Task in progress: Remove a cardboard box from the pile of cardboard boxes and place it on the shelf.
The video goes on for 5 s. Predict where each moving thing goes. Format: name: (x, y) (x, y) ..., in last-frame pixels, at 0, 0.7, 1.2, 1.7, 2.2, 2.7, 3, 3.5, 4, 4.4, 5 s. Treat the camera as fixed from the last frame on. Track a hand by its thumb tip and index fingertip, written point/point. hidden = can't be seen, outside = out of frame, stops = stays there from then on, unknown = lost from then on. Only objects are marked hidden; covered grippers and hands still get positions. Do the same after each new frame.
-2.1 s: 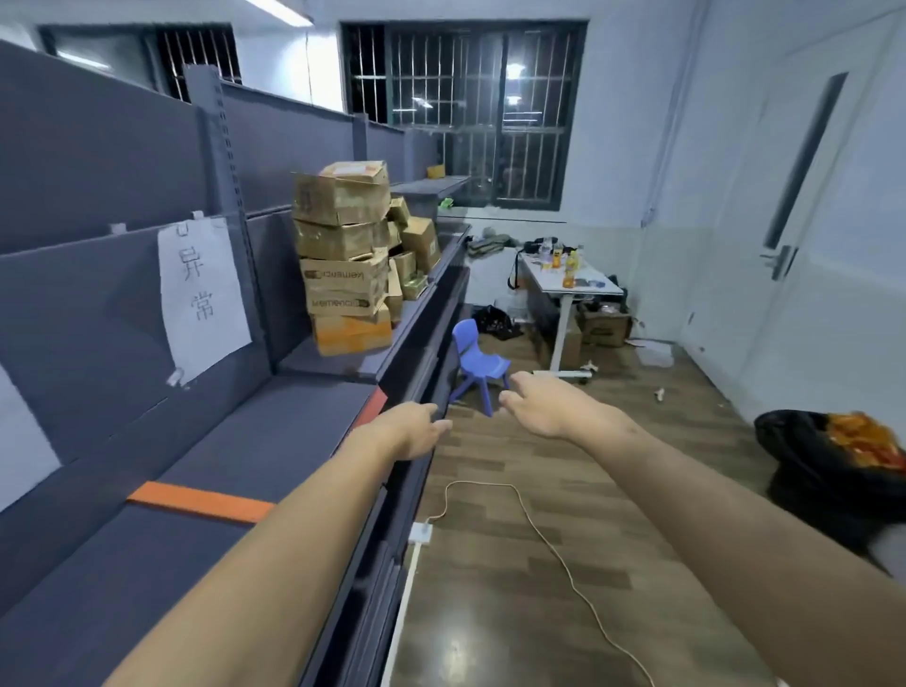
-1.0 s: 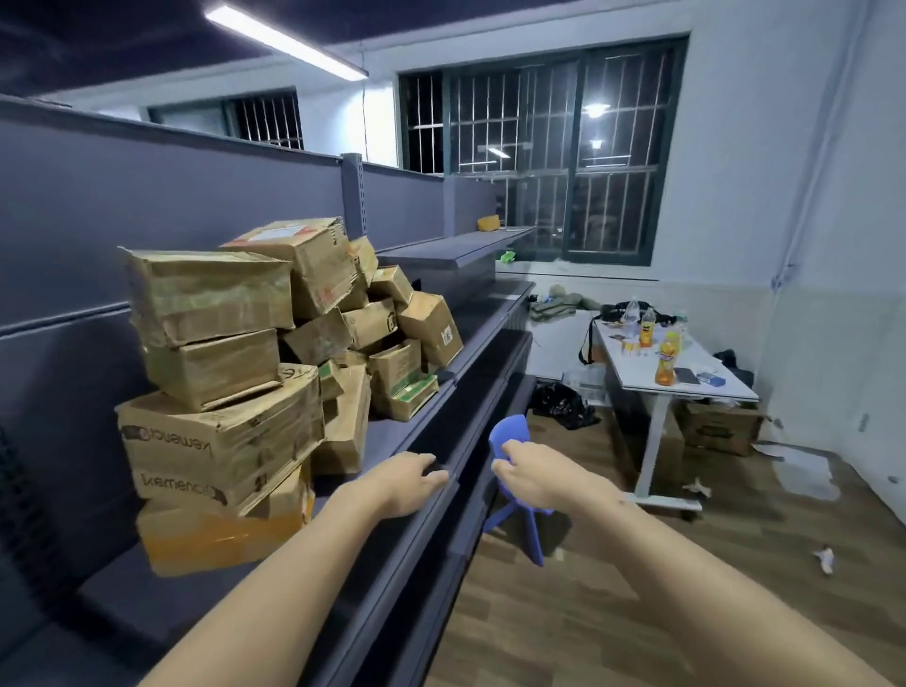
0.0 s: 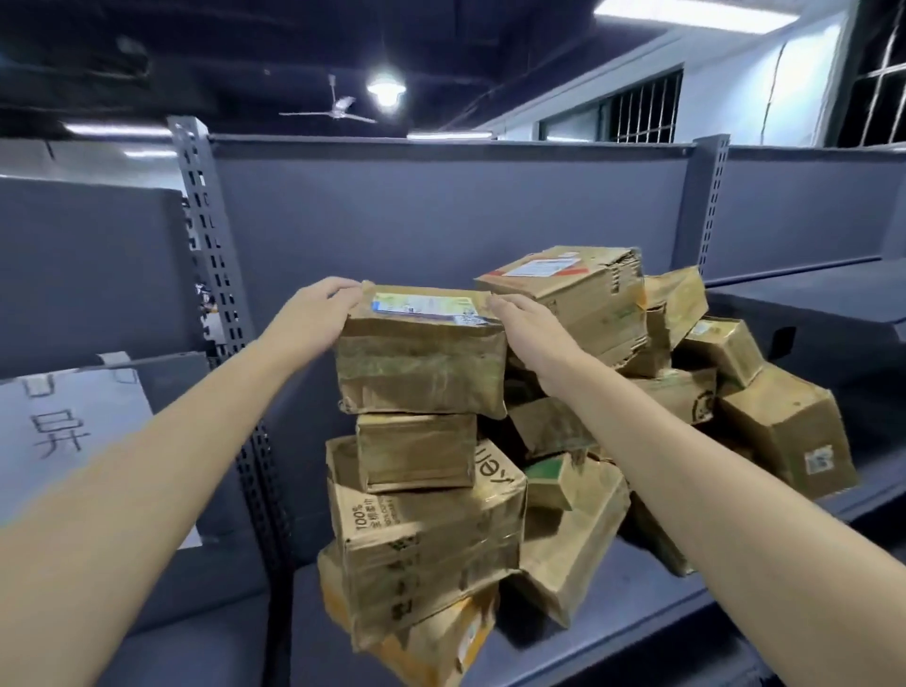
taped box with yellow-green label and blue print: (420, 350) (410, 337) (399, 357) (378, 400) (273, 525) outside hidden hidden hidden hidden hidden
left hand: (361, 287)/(371, 292) (350, 283)/(360, 284) (317, 344)/(329, 325) (293, 392)/(303, 372) (100, 614)/(127, 546) unknown
right hand: (495, 298)/(481, 301) (484, 304)/(466, 301) (490, 350)/(470, 321) (475, 381)/(453, 349) (410, 497)/(378, 447) outside unknown

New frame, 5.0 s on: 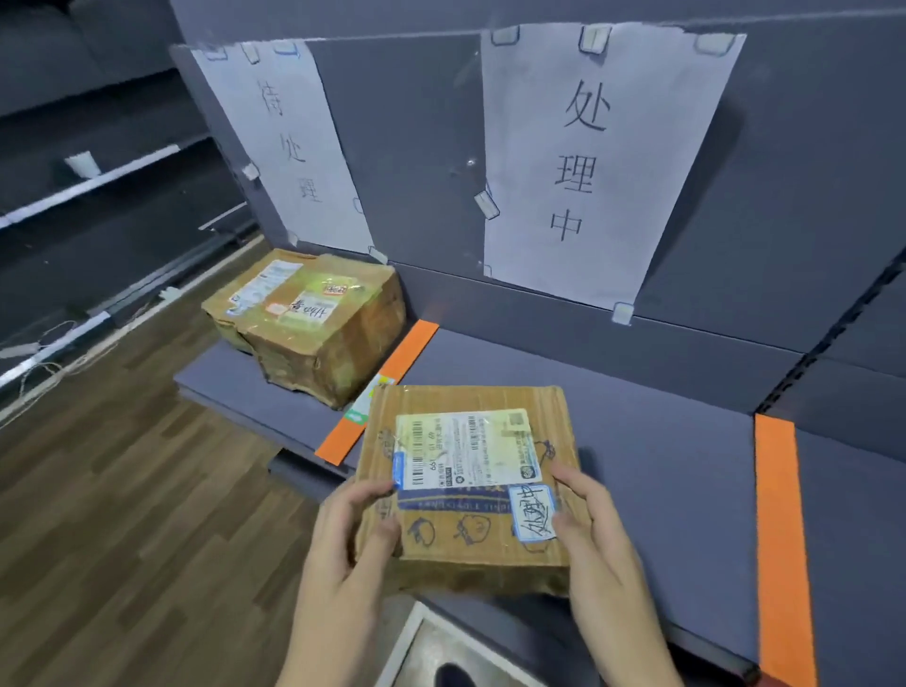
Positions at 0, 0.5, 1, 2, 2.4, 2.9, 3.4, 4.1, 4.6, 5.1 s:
taped box with yellow-green label and blue print: (467, 484) (467, 363) (473, 353) (482, 344) stops
left hand: (396, 515)/(398, 488) (416, 351)/(425, 336) (421, 341)/(430, 324) outside unknown
right hand: (552, 513)/(539, 472) (513, 380)/(513, 357) (509, 362)/(513, 346) unknown

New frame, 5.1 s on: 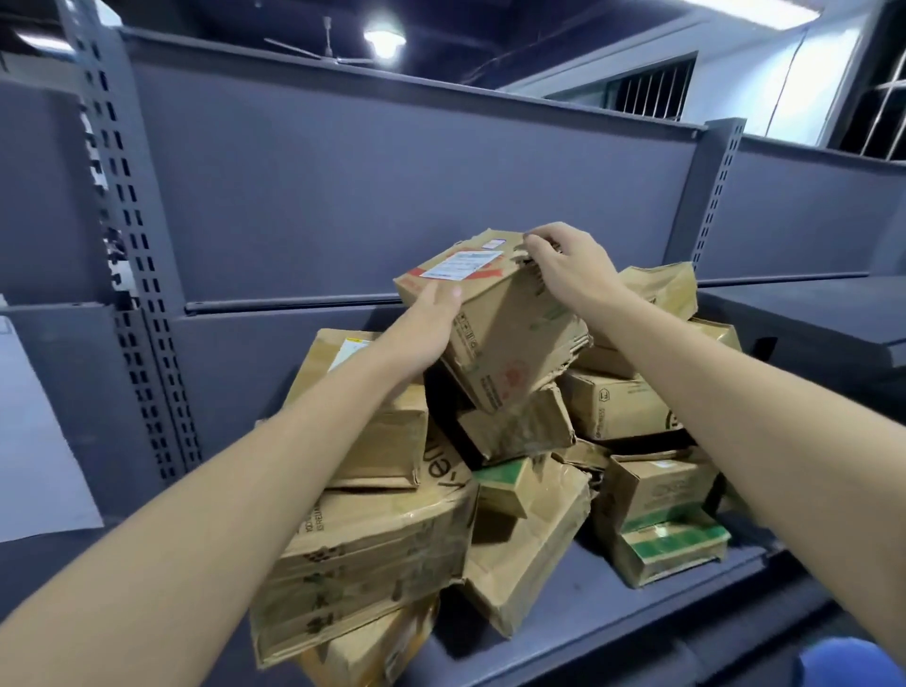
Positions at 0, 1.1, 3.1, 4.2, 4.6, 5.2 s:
torn cardboard box with red print: (495, 319) (765, 587) hidden hidden hidden hidden
left hand: (453, 282)/(455, 279) outside/(677, 571) unknown
right hand: (535, 235)/(521, 236) outside unknown

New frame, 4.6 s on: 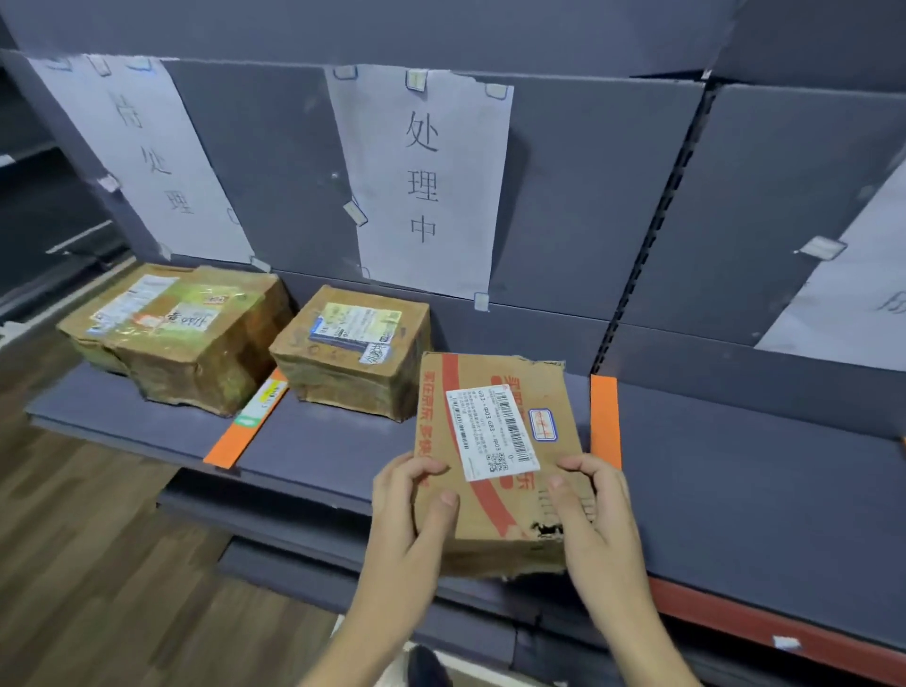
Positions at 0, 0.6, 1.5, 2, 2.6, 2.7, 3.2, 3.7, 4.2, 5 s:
torn cardboard box with red print: (498, 456) (477, 399) (495, 379) (485, 361) (477, 358) stops
left hand: (448, 498)/(451, 469) (418, 361)/(425, 346) (437, 350)/(435, 356) (439, 340)/(423, 344) (586, 346)/(587, 320) (672, 378)/(672, 337) unknown
right hand: (551, 475)/(553, 465) (521, 409)/(570, 388) (555, 386)/(550, 369) (550, 354)/(543, 340) (700, 365)/(769, 354) (819, 410)/outside unknown

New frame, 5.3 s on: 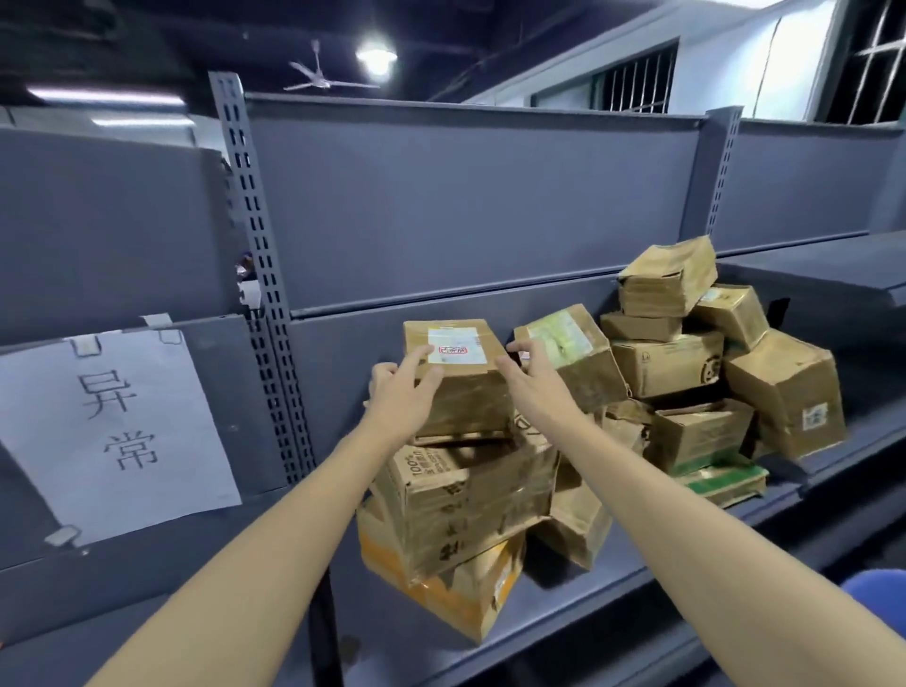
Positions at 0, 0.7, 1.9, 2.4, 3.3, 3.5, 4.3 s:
small box with white label and red-bordered sticker: (457, 375) (454, 350) hidden hidden outside outside outside
left hand: (440, 362)/(438, 347) (446, 345)/(431, 315) unknown
right hand: (500, 353)/(503, 351) (506, 332)/(493, 320) unknown

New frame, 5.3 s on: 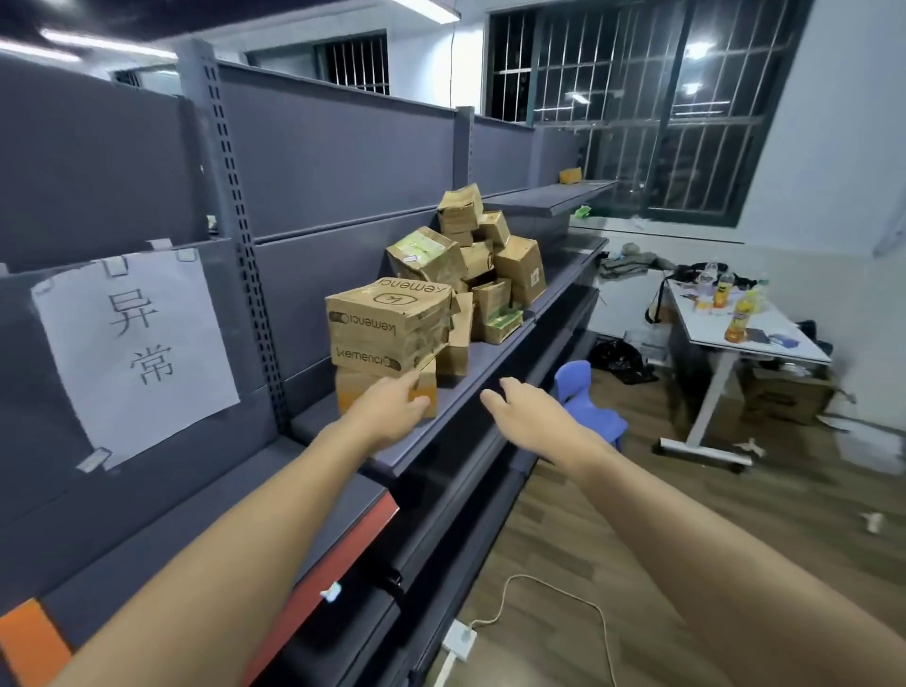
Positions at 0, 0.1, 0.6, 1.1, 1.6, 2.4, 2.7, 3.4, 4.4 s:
small box with glossy green taped label: (428, 258) (428, 258) (428, 258) (428, 258) (427, 263) (495, 262) (525, 307) (475, 432) outside
left hand: (426, 391)/(423, 364) (455, 384)/(448, 360) (509, 298)/(503, 285) (443, 262)/(434, 251) (429, 255)/(432, 263) (514, 251)/(498, 243) (541, 307)/(526, 290) (538, 425)/(500, 406) outside
right hand: (486, 388)/(501, 389) (509, 388)/(517, 404) (552, 309)/(558, 322) (492, 258)/(493, 260) (447, 240)/(440, 245) (523, 246)/(517, 238) (556, 298)/(543, 287) (510, 428)/(503, 401) outside

